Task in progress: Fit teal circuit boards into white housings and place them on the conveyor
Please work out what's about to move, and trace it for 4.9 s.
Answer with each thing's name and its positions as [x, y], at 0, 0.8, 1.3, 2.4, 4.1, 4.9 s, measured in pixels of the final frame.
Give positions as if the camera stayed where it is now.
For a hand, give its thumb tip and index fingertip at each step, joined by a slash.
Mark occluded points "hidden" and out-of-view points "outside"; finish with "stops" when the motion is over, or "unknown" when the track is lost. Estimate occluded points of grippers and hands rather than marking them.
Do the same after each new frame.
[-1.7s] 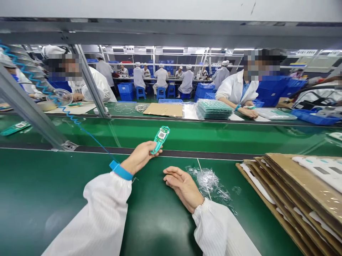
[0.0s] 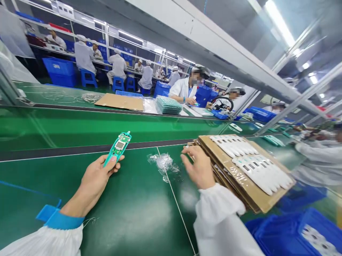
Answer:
teal circuit board assembly: [118, 148] [119, 150] [123, 155] [132, 158] [131, 163] [131, 160]
white plastic housing: hidden [169, 147] [129, 165] [136, 158] [129, 164] [130, 161]
left hand: [120, 156]/[120, 156] [126, 161]/[123, 160] [121, 155]/[125, 156] [134, 166]/[131, 156] [134, 170]/[128, 176] [135, 165]/[136, 164]
right hand: [184, 154]/[182, 152] [163, 142]/[167, 146] [136, 157]/[135, 151] [134, 159]/[137, 151] [137, 155]/[131, 156] [139, 153]/[129, 152]

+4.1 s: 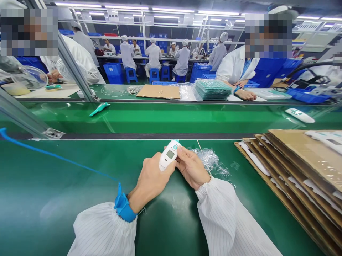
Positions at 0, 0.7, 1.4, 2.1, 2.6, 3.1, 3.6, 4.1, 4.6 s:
white plastic housing: [169, 155] [170, 152] [180, 120] [214, 116] stops
teal circuit board assembly: [99, 109] [99, 109] [99, 109] [99, 109] [99, 109] [145, 108] [131, 140] [148, 148] [149, 136]
left hand: [173, 161]/[167, 166] [176, 158]/[176, 156] [154, 150]/[156, 148] [152, 152]/[154, 147] [123, 125]/[123, 125] [146, 114]/[144, 114] [156, 145]/[153, 140] [156, 157]/[160, 151] [149, 147]/[145, 141]
right hand: [177, 146]/[169, 146] [179, 144]/[168, 142] [176, 124]/[176, 124] [162, 144]/[162, 141] [163, 151]/[162, 148] [165, 150]/[163, 147] [166, 149]/[165, 146] [167, 146]/[169, 151] [196, 157]/[197, 160]

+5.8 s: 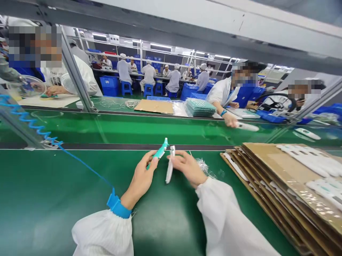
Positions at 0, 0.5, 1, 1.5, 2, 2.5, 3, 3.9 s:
teal circuit board assembly: [159, 153] [163, 163] [165, 163] [167, 164] [167, 166] [164, 168] hidden hidden
white plastic housing: [170, 164] [171, 160] [169, 165] [169, 167] [166, 165] [164, 167] [167, 150] [170, 134]
left hand: [158, 157]/[159, 152] [170, 167]/[167, 157] [167, 169]/[167, 160] [168, 168]/[169, 163] [170, 170]/[167, 171] [164, 156]/[167, 170] [154, 160]/[154, 158] [156, 167]/[156, 163]
right hand: [172, 156]/[174, 153] [170, 161]/[169, 153] [181, 153]/[174, 154] [179, 154]/[173, 156] [175, 157]/[167, 155] [172, 158]/[164, 156] [166, 150]/[165, 147] [158, 164]/[155, 160]

